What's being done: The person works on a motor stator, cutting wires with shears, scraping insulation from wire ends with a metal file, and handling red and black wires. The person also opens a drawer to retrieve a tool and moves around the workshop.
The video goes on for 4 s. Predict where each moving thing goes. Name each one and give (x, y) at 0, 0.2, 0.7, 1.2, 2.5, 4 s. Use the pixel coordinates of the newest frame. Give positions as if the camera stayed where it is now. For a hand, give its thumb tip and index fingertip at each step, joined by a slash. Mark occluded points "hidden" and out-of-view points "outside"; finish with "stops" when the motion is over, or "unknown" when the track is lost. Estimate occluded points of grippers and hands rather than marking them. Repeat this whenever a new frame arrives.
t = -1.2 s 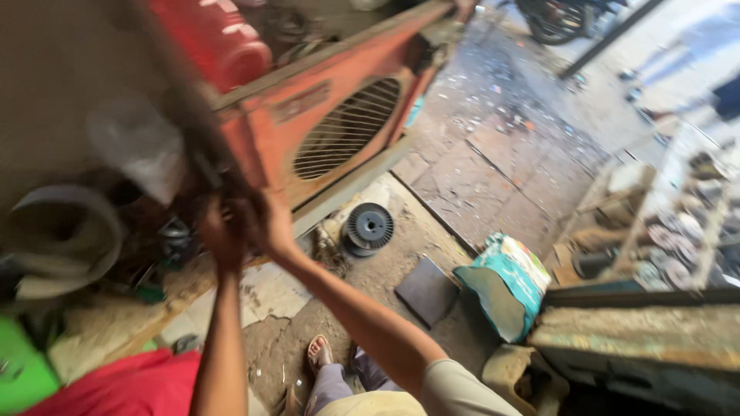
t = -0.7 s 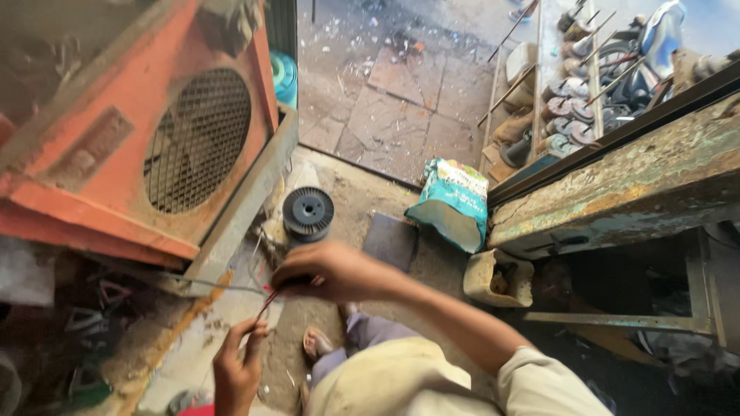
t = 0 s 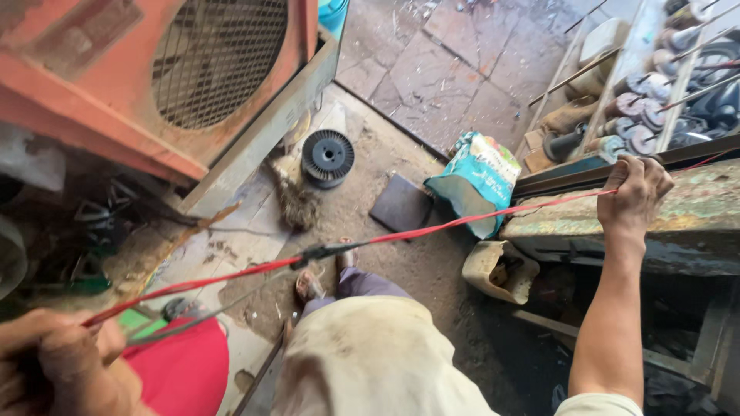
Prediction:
red twin wire with stripped ends: (405, 235) (393, 257) (485, 337) (240, 303) outside (195, 389)
left hand: (63, 331)/(74, 327) (140, 330)/(135, 333) (356, 284)/(376, 264) (217, 347)/(242, 327) outside (181, 378)/(213, 376)
right hand: (623, 170)/(622, 165) (687, 144)/(677, 155) (458, 284)/(464, 266) (295, 379)/(292, 361) outside unknown

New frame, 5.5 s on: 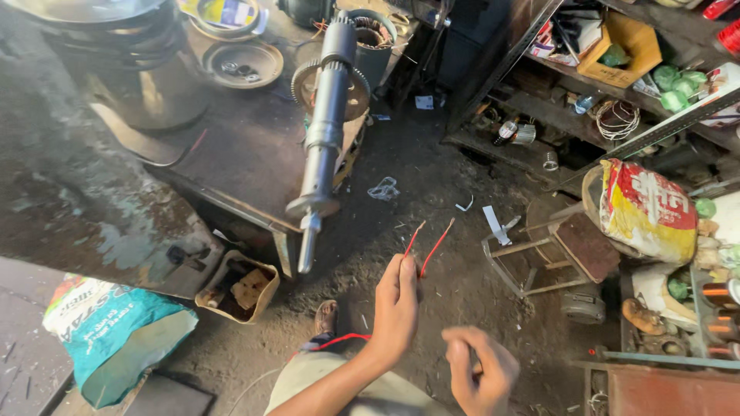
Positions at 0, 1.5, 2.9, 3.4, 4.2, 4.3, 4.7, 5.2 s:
red twin wire with stripped ends: (412, 263) (413, 14) outside outside (374, 11) (380, 14) stops
left hand: (409, 262)/(418, 282) (357, 24)/(347, 16) (363, 18)/outside (342, 24)/(337, 26) (393, 7)/(390, 11) (393, 20)/(393, 27) (378, 21)/(380, 27) (374, 25)/(376, 30)
right hand: (461, 338)/(454, 334) outside outside outside (389, 4)/outside outside (375, 0)/(371, 11) outside/(371, 5)

